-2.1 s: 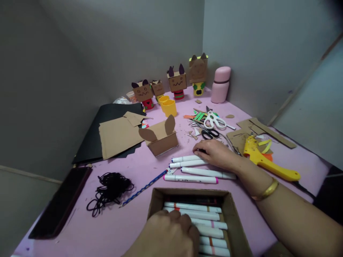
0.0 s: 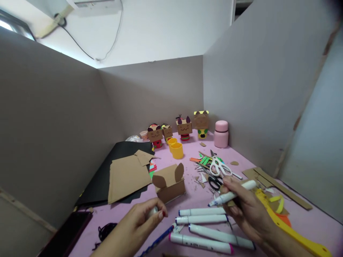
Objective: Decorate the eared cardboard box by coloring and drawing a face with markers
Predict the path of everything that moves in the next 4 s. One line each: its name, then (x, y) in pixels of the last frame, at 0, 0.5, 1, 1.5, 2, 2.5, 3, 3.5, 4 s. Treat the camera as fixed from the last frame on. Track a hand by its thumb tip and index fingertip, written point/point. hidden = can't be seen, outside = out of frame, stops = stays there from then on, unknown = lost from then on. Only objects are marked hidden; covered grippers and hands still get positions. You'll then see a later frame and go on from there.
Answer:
slim white marker with pale blue tip: (233, 194) (202, 207) (195, 217) (186, 225) (196, 222) (194, 227) (194, 223) (196, 211) (196, 210)
small white marker cap: (155, 210) (162, 220) (162, 226) (163, 225) (164, 225) (166, 224) (165, 225) (161, 217) (166, 222)
white marker with dark blue ends: (201, 219) (201, 219) (202, 219) (203, 218) (217, 223) (214, 224) stops
white marker with dark blue ends: (203, 211) (203, 211) (203, 211) (201, 211) (214, 212) stops
left hand: (165, 210)/(166, 220) (169, 228)/(172, 228) (166, 235)/(173, 234) (167, 229)/(173, 229) (170, 227)/(173, 229) (170, 227)/(173, 229) (170, 227)/(173, 228) (167, 215)/(169, 220) (166, 209)/(171, 231)
right hand: (222, 176)/(226, 190) (191, 197)/(196, 213) (181, 219)/(187, 228) (178, 242)/(169, 229) (186, 221)/(187, 230) (183, 226)/(186, 236) (185, 223)/(188, 234) (187, 208)/(191, 216) (189, 208)/(192, 217)

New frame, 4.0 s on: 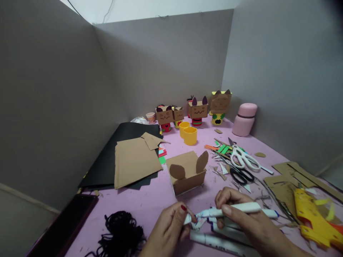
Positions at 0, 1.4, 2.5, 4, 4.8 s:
slim white marker with pale blue tip: (228, 210) (224, 208) (231, 193) (229, 201) (229, 201)
small white marker cap: (187, 219) (198, 212) (209, 191) (209, 200) (209, 200)
left hand: (187, 204)/(192, 228) (195, 209)/(194, 215) (185, 209)/(188, 199) outside outside
right hand: (219, 207)/(221, 216) (221, 199)/(210, 209) (232, 191)/(235, 199) (231, 196)/(229, 199) (231, 197)/(229, 200)

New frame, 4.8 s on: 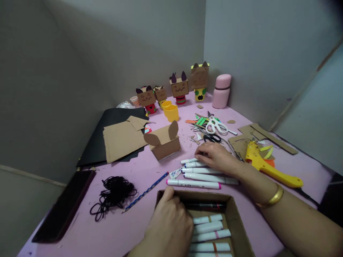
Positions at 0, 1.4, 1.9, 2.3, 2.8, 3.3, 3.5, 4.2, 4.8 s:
slim white marker with orange tip: hidden hidden hidden (174, 174) (192, 163) (208, 139) (204, 143) (187, 169) (187, 170)
small white marker cap: hidden hidden hidden (161, 198) (167, 180) (165, 178) (165, 178) (164, 176) (163, 176)
left hand: (180, 222)/(178, 231) (179, 229)/(182, 231) (177, 232)/(177, 235) (163, 198)/(169, 212) (175, 177)/(175, 194) (146, 162)/(142, 180) (156, 164)/(152, 179) (165, 177)/(169, 185) (164, 176)/(168, 184)

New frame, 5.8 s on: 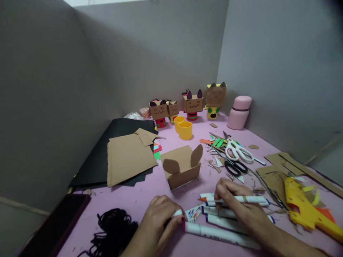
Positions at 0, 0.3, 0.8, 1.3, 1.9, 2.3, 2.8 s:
slim white marker with orange tip: (234, 199) (239, 198) (252, 191) (269, 194) (275, 180) (288, 174) (319, 160)
small white marker cap: (177, 213) (167, 203) (176, 214) (195, 216) hidden hidden hidden
left hand: (182, 216)/(184, 225) (172, 204)/(176, 203) (179, 218)/(182, 205) (203, 226)/(200, 217) (181, 217)/(189, 219) (206, 219)/(214, 202) (228, 207)/(236, 177)
right hand: (215, 186)/(219, 207) (225, 184)/(224, 200) (248, 172)/(233, 187) (259, 176)/(243, 189) (260, 161)/(248, 173) (272, 153)/(257, 164) (303, 138)/(286, 148)

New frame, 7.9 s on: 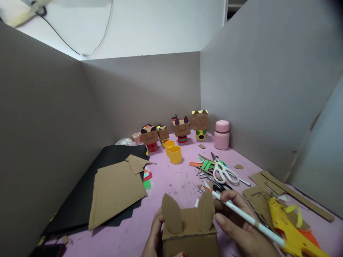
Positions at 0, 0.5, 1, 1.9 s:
eared cardboard box: (189, 232) (191, 232) (190, 233) (195, 238)
slim white marker with orange tip: (244, 216) (248, 221) (244, 224) (241, 221)
right hand: (221, 217)/(223, 204) (220, 216)/(228, 211) (220, 221)/(224, 212) (219, 219)/(222, 212)

